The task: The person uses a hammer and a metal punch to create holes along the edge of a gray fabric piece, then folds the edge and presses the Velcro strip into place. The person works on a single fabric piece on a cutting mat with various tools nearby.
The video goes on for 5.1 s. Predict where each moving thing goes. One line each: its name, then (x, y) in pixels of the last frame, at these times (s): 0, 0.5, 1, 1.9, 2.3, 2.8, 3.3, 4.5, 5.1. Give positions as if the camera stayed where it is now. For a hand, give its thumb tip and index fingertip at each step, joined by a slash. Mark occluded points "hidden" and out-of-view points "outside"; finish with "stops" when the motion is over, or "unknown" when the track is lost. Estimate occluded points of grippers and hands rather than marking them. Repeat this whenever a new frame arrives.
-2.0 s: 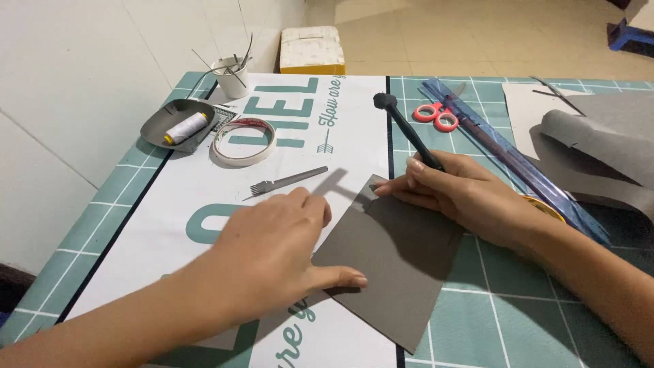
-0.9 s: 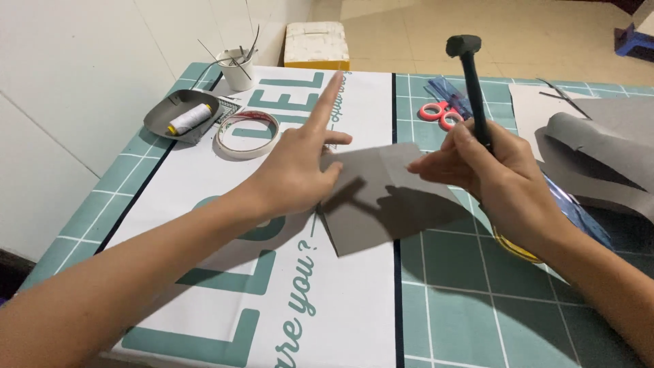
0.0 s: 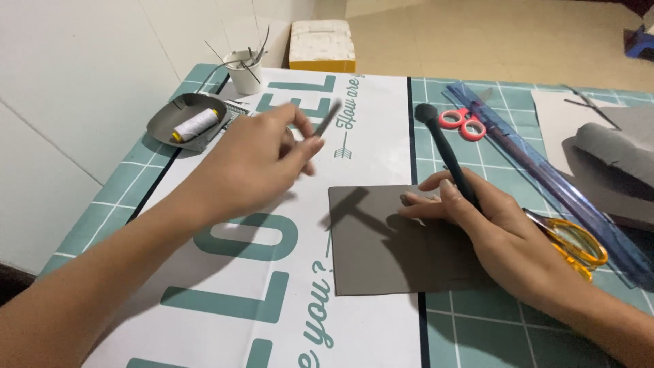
metal pronged punch: (321, 127) (358, 211) (334, 227) (340, 242) (337, 241) (338, 244) (340, 246) (340, 254) (338, 252)
left hand: (321, 143)/(312, 148) (368, 232)/(384, 219) (352, 248)/(357, 248) (356, 269)/(362, 266) (352, 270)/(354, 266) (351, 274)/(354, 273) (352, 280)/(355, 274) (349, 283)/(347, 284) (347, 282)/(347, 282)
right hand: (440, 182)/(417, 195) (442, 185)/(410, 204) (443, 185)/(407, 220) (444, 187)/(413, 223) (448, 186)/(419, 207) (446, 188)/(414, 219) (447, 185)/(420, 203) (450, 187)/(416, 219) (447, 184)/(419, 208)

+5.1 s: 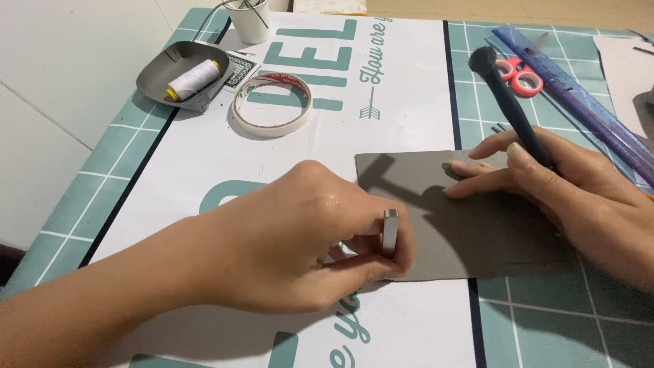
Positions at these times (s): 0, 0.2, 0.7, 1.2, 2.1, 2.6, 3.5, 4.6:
small black hammer: (513, 111) (513, 109) (510, 110) (552, 76) (607, 131) (648, 83) (459, 136) (420, 168)
metal pronged punch: (389, 240) (392, 238) (397, 235) (409, 244) (407, 243) (407, 241) (413, 257) (401, 219)
left hand: (389, 274)/(392, 275) (393, 274)/(390, 276) (406, 270)/(401, 268) (407, 276)/(375, 287) (404, 278)/(389, 294) (407, 281)/(390, 293) (414, 284)/(391, 289) (422, 250)/(420, 257)
right hand: (507, 149)/(462, 179) (507, 147)/(472, 158) (503, 144)/(452, 196) (519, 120)/(504, 136) (615, 162)/(570, 127) (653, 129)/(600, 111) (478, 154)/(469, 139) (442, 185)/(434, 161)

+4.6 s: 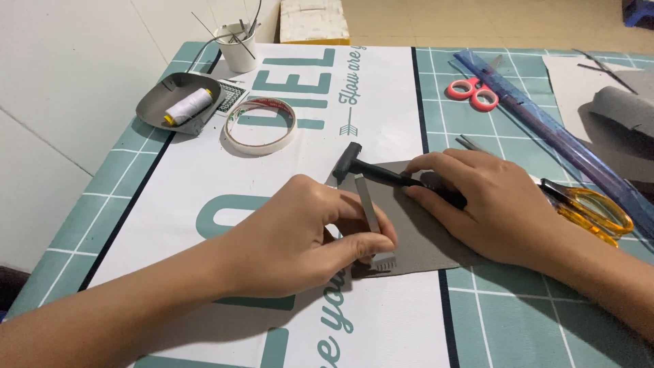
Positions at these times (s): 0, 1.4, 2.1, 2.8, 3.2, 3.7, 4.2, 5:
small black hammer: (393, 178) (390, 178) (391, 177) (521, 124) (623, 70) (523, 160) (486, 181) (476, 163)
metal pronged punch: (372, 220) (376, 240) (394, 231) (396, 233) (395, 242) (394, 242) (392, 244) (396, 248)
left hand: (390, 244)/(391, 252) (387, 268)/(382, 270) (397, 262)/(381, 264) (393, 266)/(358, 270) (393, 272)/(377, 277) (391, 270)/(384, 280) (390, 270)/(379, 277) (382, 270)/(387, 275)
right hand: (412, 192)/(406, 171) (414, 190)/(406, 173) (413, 190)/(408, 173) (555, 131)/(519, 162) (576, 133)/(585, 155) (566, 152)/(580, 163) (558, 149)/(530, 162) (527, 138)/(515, 161)

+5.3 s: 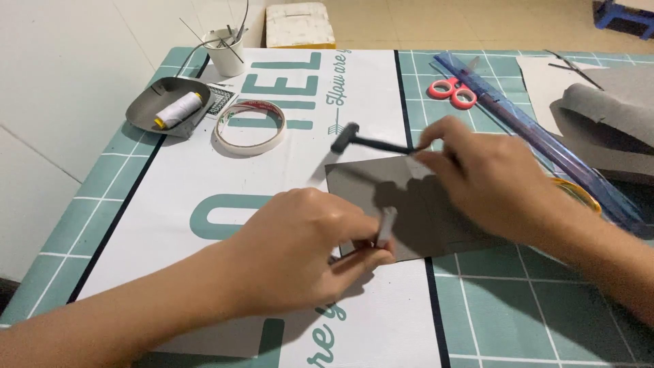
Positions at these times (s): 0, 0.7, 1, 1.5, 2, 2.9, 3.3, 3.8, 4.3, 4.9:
small black hammer: (396, 148) (387, 155) (387, 156) (388, 155) (387, 155) (388, 157) (478, 79) (549, 90) (507, 153) (521, 104)
metal pronged punch: (384, 231) (356, 190) (372, 218) (374, 222) (390, 222) (409, 219) (397, 221) (396, 223) (404, 223) (401, 220)
left hand: (384, 257)/(366, 260) (382, 204)/(393, 207) (393, 234)/(393, 239) (395, 243)/(395, 244) (404, 244)/(390, 251) (411, 245)/(369, 256) (410, 248)/(360, 260) (408, 249)/(364, 262) (409, 249)/(384, 261) (410, 248)/(372, 260)
right hand: (427, 153)/(429, 150) (413, 181)/(395, 177) (413, 182)/(394, 176) (412, 180)/(396, 177) (413, 180)/(394, 176) (417, 177)/(396, 149) (522, 115)/(492, 126) (570, 127)/(570, 141) (546, 173)/(517, 166) (563, 129)/(527, 130)

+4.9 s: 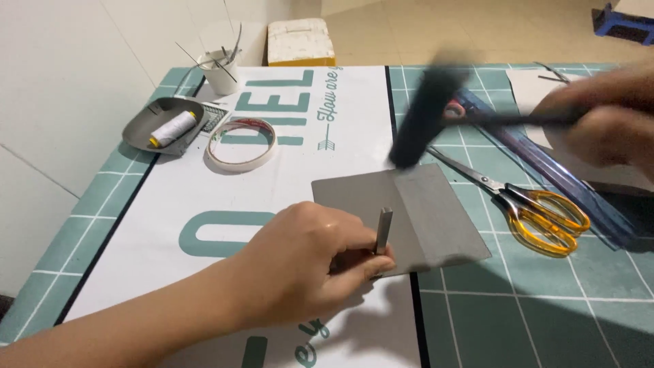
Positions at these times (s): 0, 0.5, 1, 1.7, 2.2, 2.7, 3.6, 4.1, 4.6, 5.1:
small black hammer: (501, 120) (481, 163) (402, 147) (372, 194) stops
metal pronged punch: (382, 237) (382, 239) (361, 253) (335, 233) (339, 252) (343, 256) (364, 268) (351, 277) (333, 270) (353, 266)
gray rectangular fabric piece: (398, 220) (398, 220) (393, 230) (387, 247) stops
left hand: (391, 265)/(354, 277) (390, 265)/(365, 274) (365, 278)/(331, 286) (354, 260)/(364, 262) (355, 278)/(361, 286) (357, 285)/(343, 294) (364, 294)/(363, 298) (362, 292)/(365, 301) (352, 293)/(359, 297) (359, 293)/(359, 292)
right hand: (541, 144)/(510, 144) (558, 135)/(558, 155) (444, 166)/(438, 156) (393, 206)/(401, 193) stops

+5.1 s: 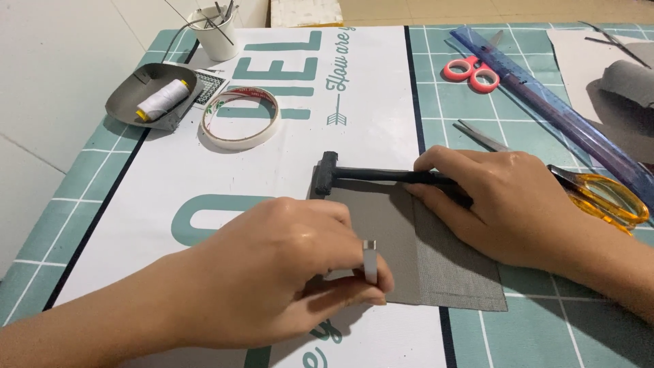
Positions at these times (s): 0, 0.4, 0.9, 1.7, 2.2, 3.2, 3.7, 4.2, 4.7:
small black hammer: (386, 176) (386, 174) (494, 114) (484, 166) (485, 165) (537, 97) (528, 112) (503, 142) (433, 99)
metal pronged punch: (370, 266) (378, 266) (379, 261) (378, 264) (387, 264) (378, 263) (375, 262) (370, 263) (372, 268)
gray rectangular fabric piece: (407, 237) (407, 237) (407, 237) (407, 237) (407, 237) (407, 237) (407, 237) (407, 237) (409, 214)
left hand: (377, 300)/(377, 297) (379, 297)/(365, 302) (384, 301)/(382, 302) (382, 300)/(383, 303) (389, 304)/(383, 304) (384, 300)/(378, 303) (389, 301)/(390, 301) (385, 299)/(387, 300) (380, 283)/(387, 279)
right hand: (415, 190)/(423, 176) (415, 190)/(422, 175) (542, 140)/(505, 150) (572, 168)/(528, 162) (568, 163)/(528, 152) (604, 139)/(551, 136) (595, 150)/(543, 142) (601, 152)/(543, 153) (489, 126)/(464, 143)

